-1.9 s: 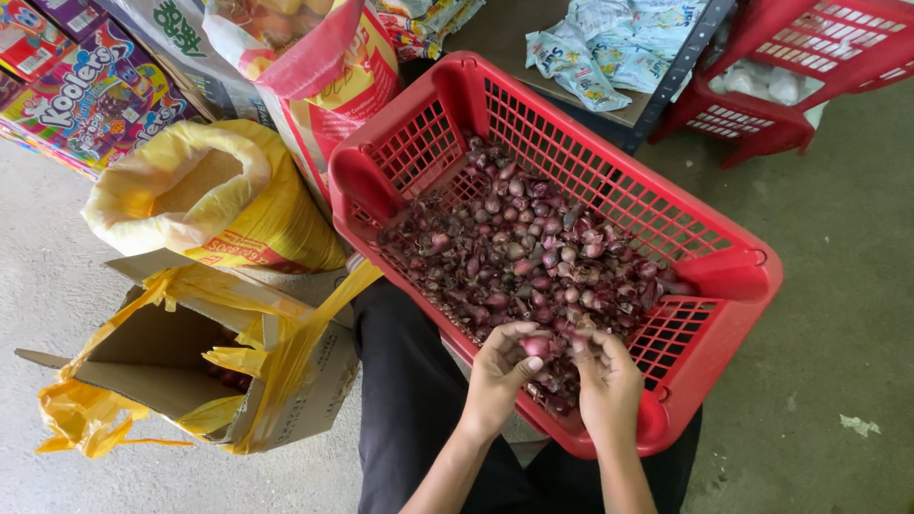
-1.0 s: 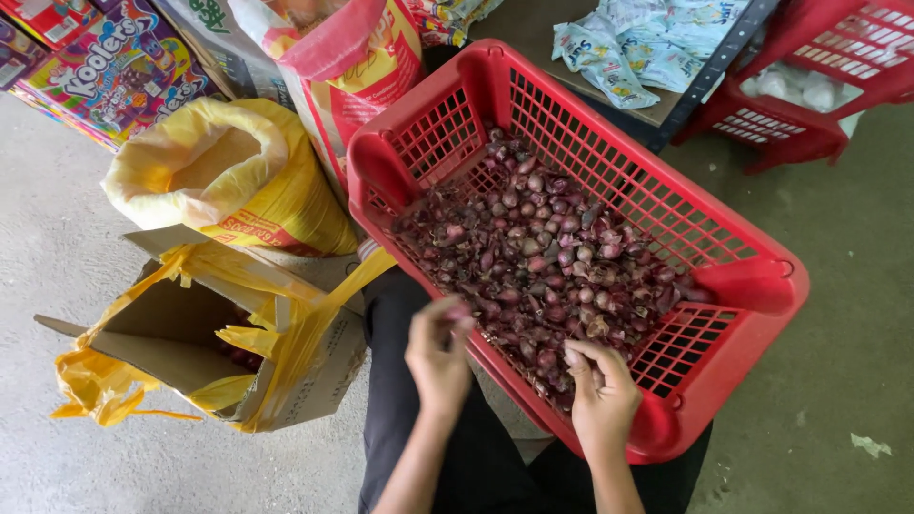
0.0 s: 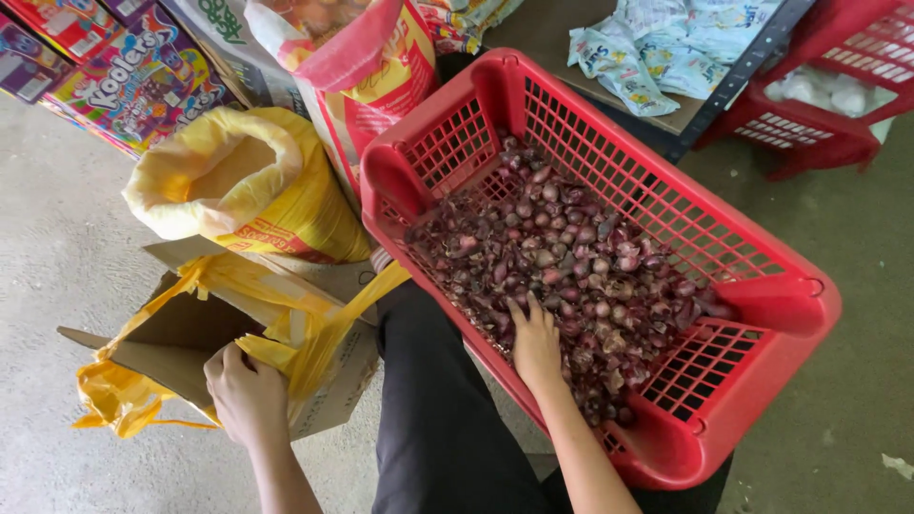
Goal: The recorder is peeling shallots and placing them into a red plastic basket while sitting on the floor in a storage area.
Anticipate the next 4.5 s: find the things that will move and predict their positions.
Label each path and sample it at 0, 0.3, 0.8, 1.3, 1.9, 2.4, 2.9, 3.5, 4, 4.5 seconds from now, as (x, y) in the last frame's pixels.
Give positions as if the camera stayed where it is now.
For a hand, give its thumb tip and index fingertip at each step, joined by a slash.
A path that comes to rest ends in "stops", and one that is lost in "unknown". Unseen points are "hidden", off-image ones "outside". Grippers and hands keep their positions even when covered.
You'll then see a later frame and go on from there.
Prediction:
purple shallot: hidden hidden (566, 345) (562, 352) (557, 357) (571, 369) (575, 373) (580, 377) (588, 390) (569, 384)
left hand: (248, 355)/(244, 349) (248, 368)/(239, 343) (555, 364)/(553, 327) (551, 351)/(552, 340) (564, 369)/(559, 347) (571, 383)/(564, 351) (575, 386)/(565, 362) (594, 397)/(571, 361) (602, 413)/(588, 371) (581, 412)/(573, 365)
right hand: (526, 331)/(511, 297) (515, 329)/(518, 302) (574, 353)/(575, 334) (580, 357)/(577, 349) (568, 363)/(566, 347) (585, 377)/(588, 363) (595, 381)/(594, 362) (596, 382)/(599, 365) (608, 393)/(605, 372) (591, 390)/(593, 380)

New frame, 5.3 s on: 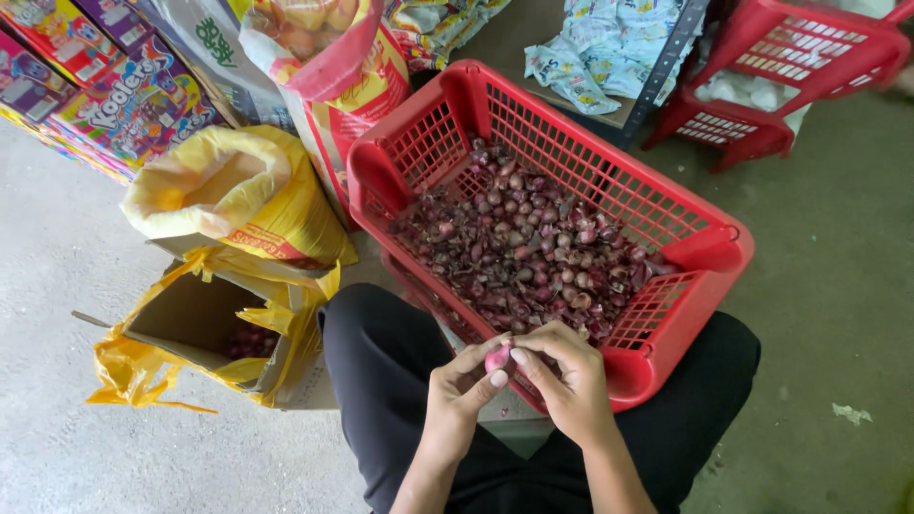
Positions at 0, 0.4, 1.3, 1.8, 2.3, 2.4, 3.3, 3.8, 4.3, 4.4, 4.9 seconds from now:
purple shallot: (497, 358) (488, 353) (521, 310) (518, 297) (536, 315) (538, 314) (538, 314) (541, 315) (541, 312) stops
left hand: (505, 376)/(506, 341) (491, 369)/(498, 339) (525, 329)/(516, 295) (515, 306)/(516, 276) (523, 319)/(537, 297) (527, 316)/(540, 298) (521, 304)/(540, 305) (521, 307)/(541, 308) (523, 306)/(541, 299) (518, 301)/(541, 307) (532, 311)/(542, 293)
right hand: (514, 356)/(510, 345) (503, 350)/(499, 341) (536, 307)/(533, 304) (535, 293)/(529, 286) (549, 308)/(544, 301) (555, 311)/(551, 301) (551, 314)/(549, 298) (552, 315)/(554, 305) (558, 311)/(557, 306) (558, 312)/(557, 306) (554, 302)/(559, 296)

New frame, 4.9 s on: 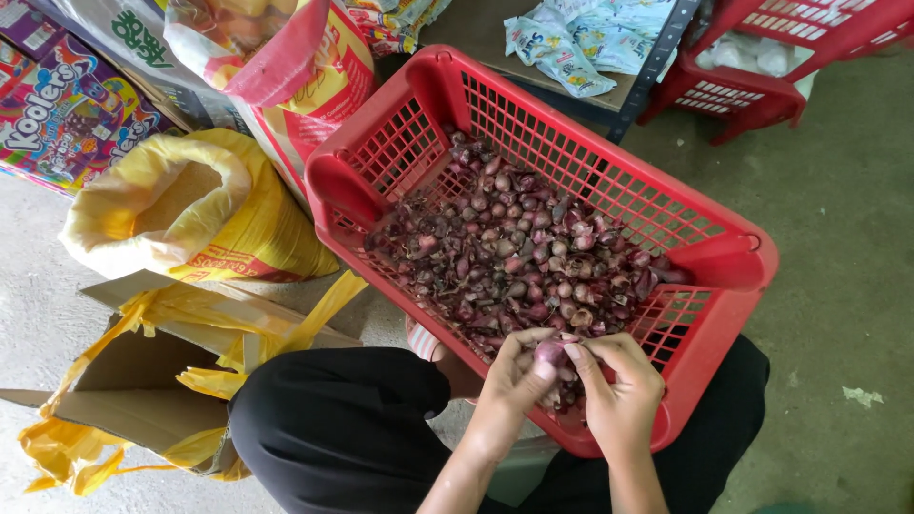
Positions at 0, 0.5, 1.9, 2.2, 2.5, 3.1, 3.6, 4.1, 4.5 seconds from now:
purple shallot: (550, 354) (543, 373) (542, 364) (543, 365) (543, 364) (543, 369) (520, 351) (534, 352) (542, 348)
left hand: (544, 361)/(553, 334) (527, 341)/(541, 390) (523, 339)/(554, 374) (524, 342)/(551, 375) (519, 342)/(552, 376) (520, 344)/(553, 375) (495, 330)/(534, 359) (509, 340)/(550, 354) (537, 357)/(547, 339)
right hand: (568, 350)/(573, 341) (567, 357)/(569, 353) (542, 380)/(561, 353) (540, 382)/(563, 360) (547, 373)/(554, 367) (561, 364)/(560, 353) (548, 372)/(550, 367) (539, 367)/(552, 348) (548, 363)/(560, 346)

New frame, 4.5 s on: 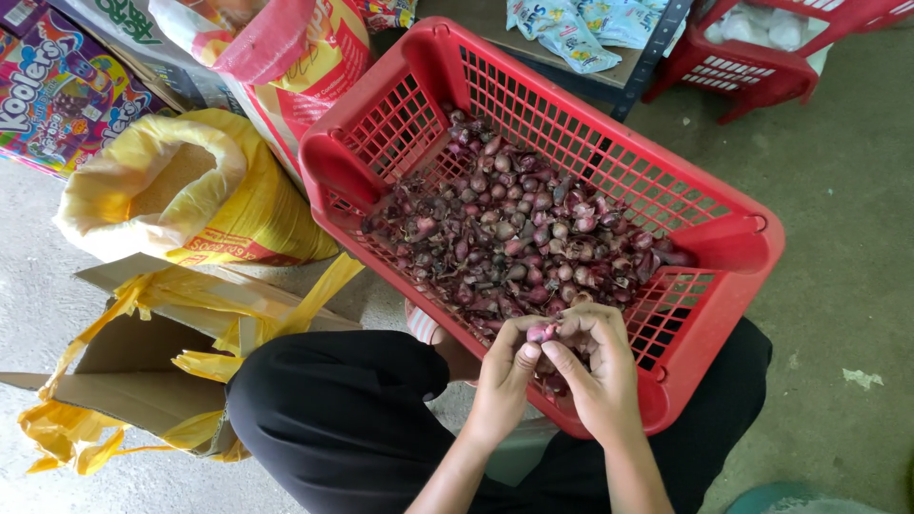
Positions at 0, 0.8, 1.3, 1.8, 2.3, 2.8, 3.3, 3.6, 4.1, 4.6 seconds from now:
purple shallot: (541, 333) (543, 336) (543, 343) (522, 314) (544, 327) (543, 330) (545, 337) (548, 341) (548, 345) (525, 326)
left hand: (536, 342)/(547, 323) (541, 349)/(546, 323) (537, 357)/(550, 329) (521, 327)/(526, 307) (552, 346)/(539, 314) (541, 349)/(539, 319) (546, 355)/(538, 324) (547, 362)/(537, 329) (550, 365)/(549, 323) (529, 342)/(521, 308)
right hand: (546, 348)/(560, 330) (548, 351)/(561, 334) (550, 358)/(556, 350) (543, 349)/(552, 347) (554, 332)/(559, 315) (557, 342)/(564, 331) (553, 353)/(567, 336) (556, 360)/(570, 346) (555, 363)/(564, 352) (565, 355)/(574, 348)

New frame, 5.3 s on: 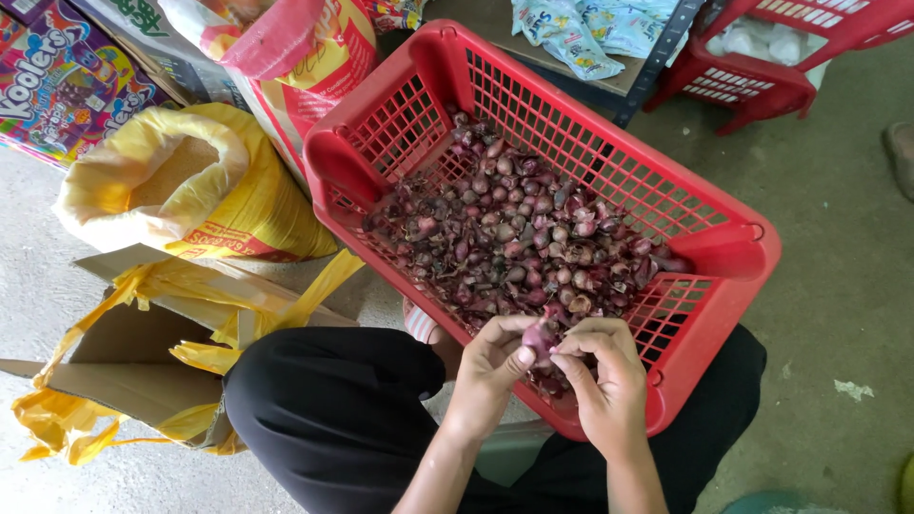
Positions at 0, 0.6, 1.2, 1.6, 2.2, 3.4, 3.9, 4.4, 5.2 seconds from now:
purple shallot: (538, 341) (340, 358) (194, 371) hidden hidden hidden hidden hidden hidden
small reddish shallot: hidden hidden hidden hidden hidden (566, 253) (574, 308) (571, 319) hidden
left hand: (532, 351)/(536, 322) (363, 333)/(370, 313) (203, 363)/(199, 359) (193, 369)/(189, 352) (173, 364)/(177, 347) (186, 377)/(190, 373) (527, 344)/(529, 319) (554, 330)/(545, 296) (557, 346)/(569, 306)
right hand: (553, 359)/(560, 350) (612, 334)/(618, 321) (610, 265)/(598, 257) (523, 199)/(529, 183) (498, 331)/(496, 289) (563, 237)/(554, 247) (577, 310)/(567, 289) (587, 304)/(562, 287) (554, 338)/(577, 278)

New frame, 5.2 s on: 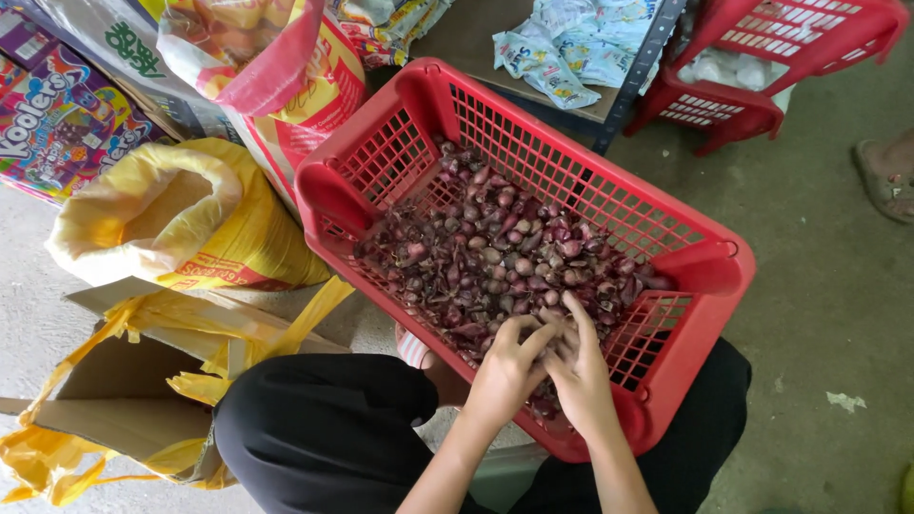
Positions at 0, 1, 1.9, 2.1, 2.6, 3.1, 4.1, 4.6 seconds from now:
small reddish shallot: hidden (528, 327) (114, 409) hidden hidden hidden hidden hidden
elongated reddish shallot: hidden hidden hidden hidden hidden (519, 223) (565, 320) (563, 352)
left hand: (546, 365)/(555, 325) (523, 330)/(530, 313) (135, 407)/(112, 393) (180, 425)/(162, 406) (184, 419)/(176, 416) (181, 420)/(175, 414) (448, 384)/(454, 370) (515, 371)/(520, 350)
right hand: (543, 357)/(563, 298) (546, 347)/(560, 307) (516, 305)/(513, 296) (513, 294)/(508, 288) (528, 247)/(524, 235) (521, 219)/(519, 219) (569, 314)/(562, 302) (546, 361)/(542, 329)

